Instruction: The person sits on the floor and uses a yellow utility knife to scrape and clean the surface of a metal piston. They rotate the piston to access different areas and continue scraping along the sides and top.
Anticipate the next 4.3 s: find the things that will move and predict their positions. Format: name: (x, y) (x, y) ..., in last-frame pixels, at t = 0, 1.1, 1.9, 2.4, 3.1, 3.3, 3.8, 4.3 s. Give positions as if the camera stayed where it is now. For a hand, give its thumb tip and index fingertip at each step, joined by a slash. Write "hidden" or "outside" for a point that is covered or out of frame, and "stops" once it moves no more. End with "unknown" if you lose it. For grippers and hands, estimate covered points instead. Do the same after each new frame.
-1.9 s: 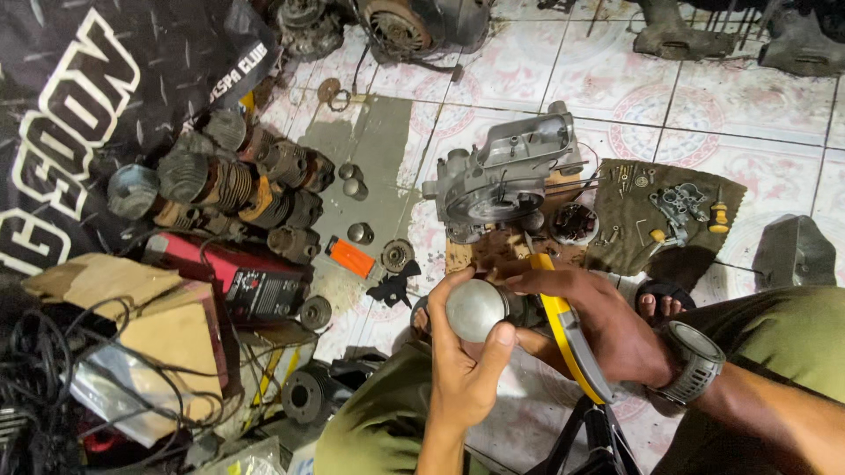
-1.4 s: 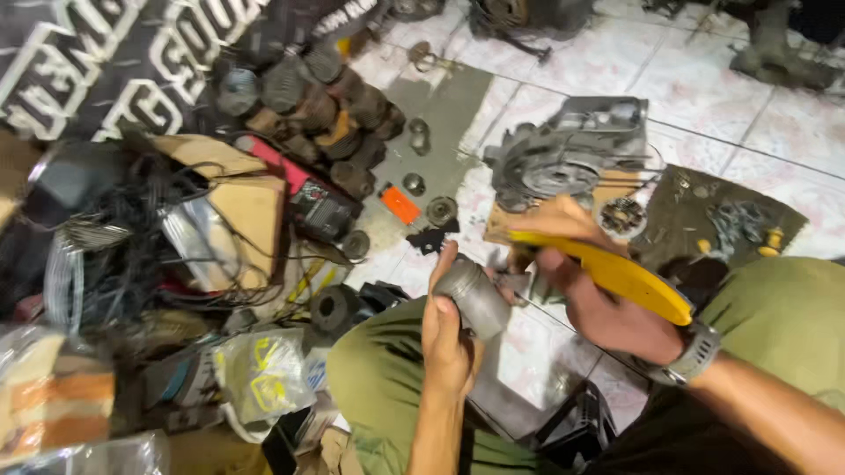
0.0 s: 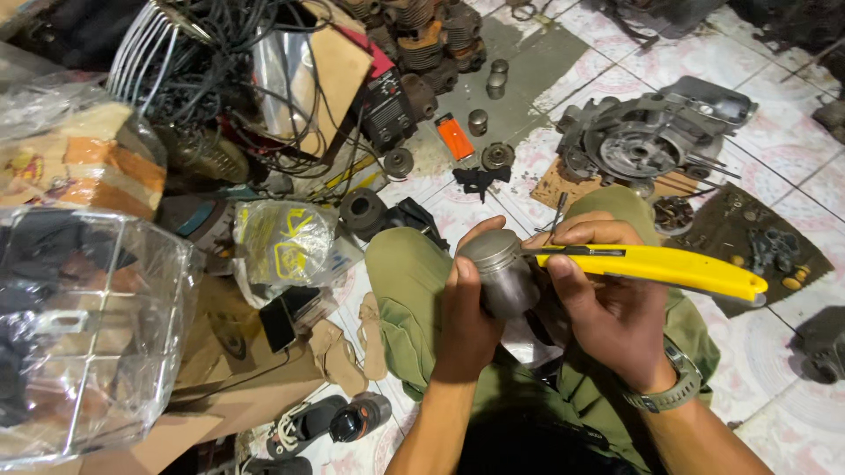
metal piston: (500, 272) (506, 284) (518, 285) (543, 280) (515, 288) (519, 288) (530, 293) (542, 283)
yellow utility knife: (647, 268) (621, 225) (634, 227) (684, 225) (638, 227) (645, 231) (676, 252) (676, 228)
left hand: (458, 256)/(502, 227) (468, 280)/(485, 246) (479, 281)/(497, 246) (504, 270)/(530, 238) (475, 283)/(497, 248) (481, 283)/(500, 247) (491, 286)/(510, 251) (502, 279)/(520, 239)
right hand: (559, 259)/(566, 242) (550, 245)/(548, 230) (558, 245)/(563, 235) (598, 240)/(599, 228) (564, 250)/(566, 238) (571, 251)/(572, 239) (593, 265)/(595, 250) (593, 241)/(592, 233)

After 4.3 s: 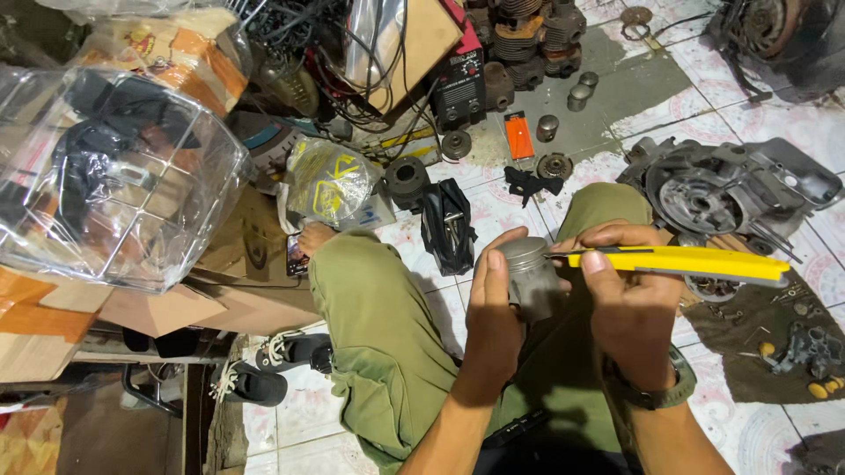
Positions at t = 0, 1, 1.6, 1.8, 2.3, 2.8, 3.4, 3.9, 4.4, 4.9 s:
metal piston: (531, 277) (524, 278) (518, 271) (517, 269) (547, 263) (615, 257) (744, 259) (743, 250) (725, 257) (684, 257)
yellow utility knife: (676, 263) (669, 288) (674, 295) (665, 304) (689, 306) (765, 324) outside outside outside outside
left hand: (493, 258)/(527, 232) (479, 253)/(530, 232) (480, 241)/(531, 228) (477, 236)/(531, 227) (515, 223)/(567, 228) (592, 212)/(644, 227) (746, 202)/(782, 235) (743, 197)/(780, 230) (719, 212)/(755, 235) (678, 206)/(728, 242)
right hand: (591, 251)/(594, 245) (589, 266)/(597, 258) (592, 269)/(604, 252) (583, 272)/(599, 251) (615, 266)/(627, 249) (694, 266)/(711, 255) outside outside (805, 280)/(802, 267) (798, 291)/(824, 288)

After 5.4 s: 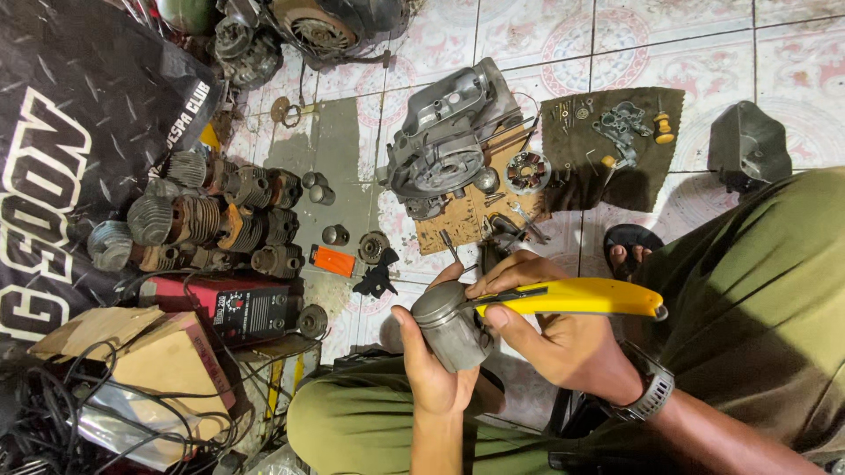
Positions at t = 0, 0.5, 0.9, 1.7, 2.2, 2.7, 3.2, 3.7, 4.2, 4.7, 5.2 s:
metal piston: (453, 326) (455, 328) (427, 330) (560, 350) (528, 322) (427, 265) (539, 245) (556, 250) (530, 240) (466, 263) (439, 259)
yellow utility knife: (570, 297) (569, 315) (619, 250) (733, 198) (698, 207) (742, 184) outside (844, 197) (729, 145) (580, 236) (571, 241)
left hand: (394, 311)/(457, 271) (397, 312)/(462, 275) (388, 343)/(429, 273) (551, 327)/(571, 311) (513, 317)/(532, 294) (407, 262)/(398, 237) (554, 242)/(526, 221) (567, 260)/(552, 236) (542, 247)/(522, 216) (450, 255)/(447, 239) (422, 254)/(426, 228)
right hand: (490, 310)/(476, 297) (491, 321)/(488, 293) (538, 249)/(536, 239) (659, 186)/(658, 188) (598, 205)/(600, 200) (656, 178)/(654, 183) (817, 147)/(792, 152) (795, 150)/(780, 154) (635, 142)/(649, 129) (565, 265)/(584, 220) (532, 200)/(551, 201)

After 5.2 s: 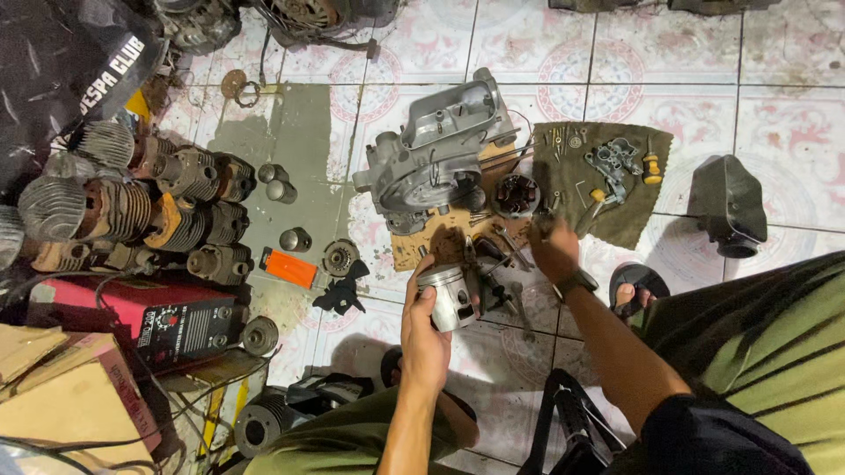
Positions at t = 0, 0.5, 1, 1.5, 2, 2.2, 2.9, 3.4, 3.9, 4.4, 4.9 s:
metal piston: (448, 297) (416, 305) (412, 316) (438, 354) (455, 378) (461, 375) (463, 371) (462, 364) (445, 360) (443, 381) (427, 339)
yellow utility knife: (559, 269) (557, 278) (555, 290) stops
thin metal piston ring: hidden (411, 189) (433, 199) (470, 283) (495, 312) (489, 333) (466, 353) (469, 322) (474, 319) (476, 314) (497, 270)
left hand: (430, 292)/(431, 258) (412, 302)/(401, 266) (412, 309)/(394, 277) (435, 360)/(441, 317) (436, 384)/(455, 332) (437, 377)/(467, 336) (430, 366)/(471, 335) (424, 366)/(447, 321) (402, 361)/(464, 327) (394, 382)/(443, 323) (388, 342)/(426, 304)
right hand: (523, 225)/(541, 228) (423, 180)/(436, 188) (456, 188)/(460, 194) (506, 285)/(504, 285) (533, 314)/(525, 286) (533, 348)/(521, 342) (519, 365)/(499, 347) (515, 332)/(508, 324) (519, 325)/(516, 310) (521, 320)/(515, 307) (513, 269)/(511, 264)

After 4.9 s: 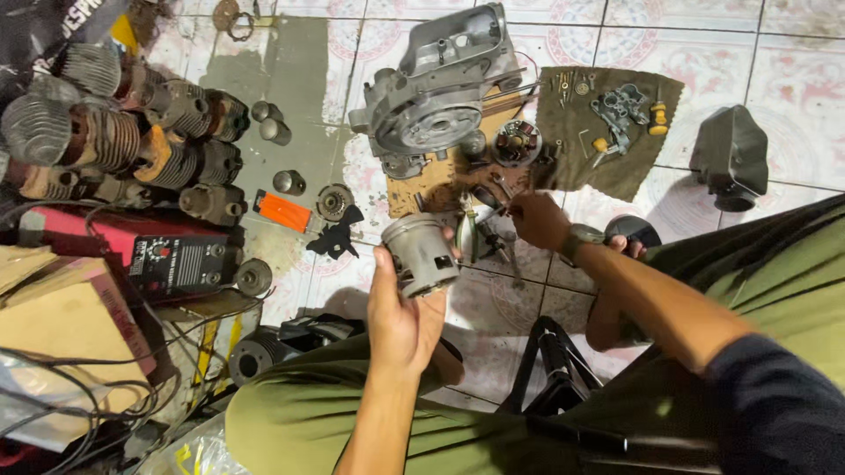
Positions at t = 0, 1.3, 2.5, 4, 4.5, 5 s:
metal piston: (421, 255) (381, 261) (386, 266) (391, 272) (383, 285) (366, 294)
yellow utility knife: (552, 232) (552, 232) (552, 232) (583, 178) (518, 210) (585, 318)
thin metal piston ring: (495, 215) (450, 92) (447, 96) (438, 101) stops
left hand: (381, 255)/(421, 221) (342, 260)/(377, 231) (347, 264)/(378, 235) (347, 275)/(367, 210) (343, 298)/(346, 233) (314, 305)/(365, 269)
right hand: (512, 213)/(510, 209) (459, 72)/(454, 74) (447, 82)/(456, 77) (565, 190)/(581, 200) (527, 162)/(530, 140) (517, 245)/(505, 220)

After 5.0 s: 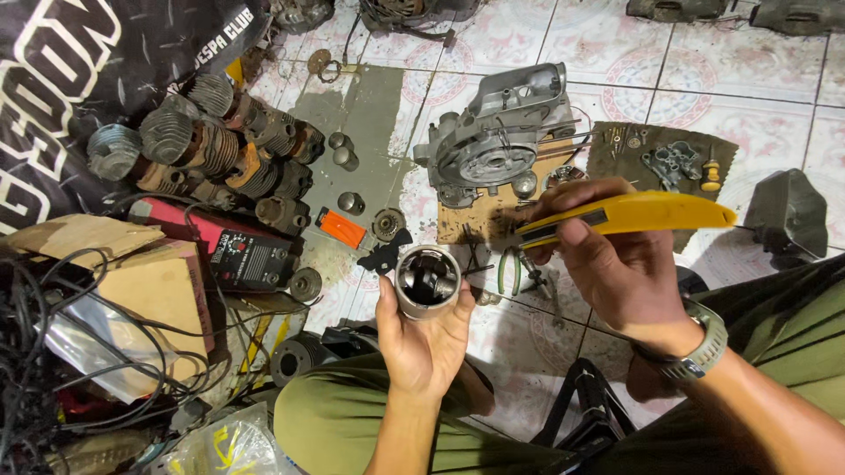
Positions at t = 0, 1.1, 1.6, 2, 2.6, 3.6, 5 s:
metal piston: (428, 281) (417, 308) stops
yellow utility knife: (626, 215) (578, 336) (559, 353) (556, 363) (552, 375) stops
left hand: (384, 283)/(429, 261) (395, 308)/(409, 252) (388, 303)/(420, 264) (394, 296)/(424, 263) (393, 291)/(427, 260) (395, 290)/(427, 257) (396, 297)/(427, 256)
right hand: (571, 229)/(562, 209) (489, 328)/(485, 303) (484, 334)/(469, 309) (486, 338)/(476, 306) (490, 353)/(477, 316) (484, 356)/(476, 320) (478, 352)/(473, 326)

